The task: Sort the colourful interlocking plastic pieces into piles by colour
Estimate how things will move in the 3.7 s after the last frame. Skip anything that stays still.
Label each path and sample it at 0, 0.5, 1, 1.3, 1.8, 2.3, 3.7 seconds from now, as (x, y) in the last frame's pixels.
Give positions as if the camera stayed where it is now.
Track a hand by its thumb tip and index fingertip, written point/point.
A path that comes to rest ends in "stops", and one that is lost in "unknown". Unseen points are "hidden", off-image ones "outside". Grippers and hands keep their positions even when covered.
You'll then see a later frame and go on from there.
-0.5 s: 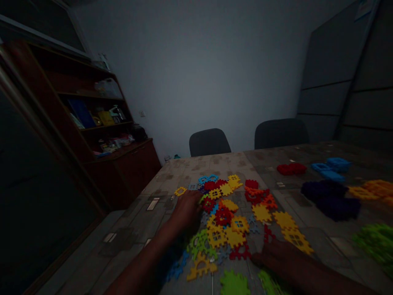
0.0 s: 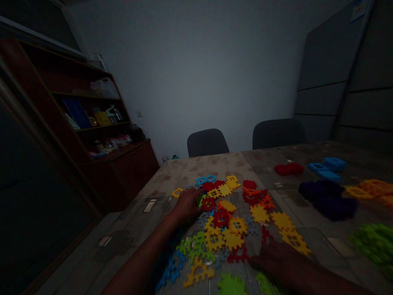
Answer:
green plastic piece: (202, 200) (201, 208) (209, 230) (216, 248) outside outside hidden
solid green square piece: (266, 284) (266, 284) (266, 284) (266, 284) (262, 288) (247, 279) (234, 293)
left hand: (204, 204)/(203, 194) (196, 220)/(198, 196) outside/(278, 254) outside/(266, 249) outside/(235, 265) (210, 276)/(215, 244) outside/(230, 269)
right hand: (272, 275)/(248, 262) (287, 283)/(262, 245) (285, 237)/(270, 232) (287, 263)/(267, 251) outside/(240, 257) outside/(231, 250) outside/(230, 250)

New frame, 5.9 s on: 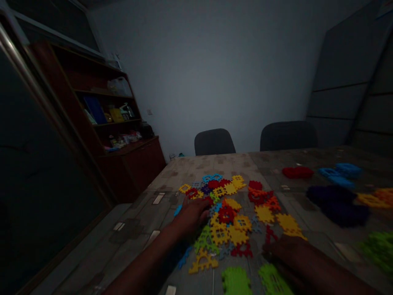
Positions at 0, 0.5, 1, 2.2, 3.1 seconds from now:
solid green square piece: (236, 280) (236, 280) (236, 280) (236, 280) (240, 292)
left hand: (207, 213)/(211, 209) (175, 222)/(183, 215) (182, 224)/(188, 218) outside/(239, 255) outside/(241, 257)
right hand: (282, 263)/(267, 266) (291, 291)/(265, 252) unknown

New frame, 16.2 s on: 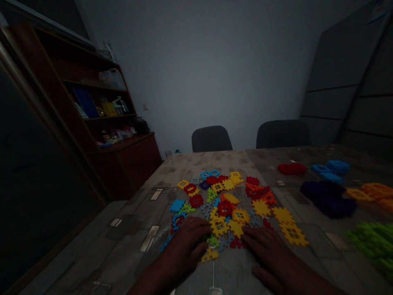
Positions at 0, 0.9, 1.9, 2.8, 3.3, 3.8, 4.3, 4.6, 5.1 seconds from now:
yellow square window piece: (219, 226) (221, 232) (240, 274) (241, 279) stops
solid yellow square piece: (236, 229) (245, 243) (266, 263) (278, 281) (278, 281) (278, 281) (278, 281) (278, 281) hidden
solid yellow square piece: (282, 215) (282, 215) (282, 215) (282, 215) (282, 215) (282, 215) (279, 209) (283, 203) (273, 277)
left hand: (204, 243)/(214, 234) (214, 245)/(221, 234) outside/(242, 256) (208, 246)/(219, 234) (187, 230)/(193, 218) (203, 266)/(219, 254) (232, 260)/(244, 261) outside/(250, 266) (238, 263)/(242, 247)
right hand: (256, 270)/(240, 240) (253, 261)/(236, 233) (278, 285)/(249, 234) (283, 224)/(269, 208) (276, 218)/(270, 203) (281, 218)/(271, 199) (277, 213)/(269, 199) (282, 209)/(276, 184) (272, 280)/(250, 239)

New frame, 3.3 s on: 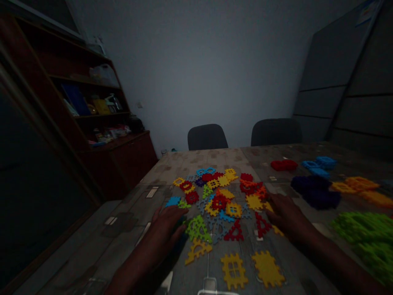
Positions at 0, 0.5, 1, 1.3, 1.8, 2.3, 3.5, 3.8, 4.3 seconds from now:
solid yellow square piece: (268, 206) (268, 206) (270, 202) (273, 196) (264, 263) (267, 263) (272, 262) stops
left hand: (182, 226)/(189, 214) (198, 259)/(214, 246) (226, 252)/(237, 252) outside/(243, 257) (232, 254)/(235, 239) outside/(243, 258) (221, 233)/(225, 220) (226, 224)/(234, 212) (229, 206)/(233, 208)
right hand: (268, 212)/(263, 198) (273, 212)/(264, 195) (269, 207)/(262, 194) (273, 202)/(268, 179) (263, 269)/(244, 232) (276, 291)/(247, 234) (286, 287)/(256, 231) (274, 245)/(259, 226) (273, 240)/(261, 233)

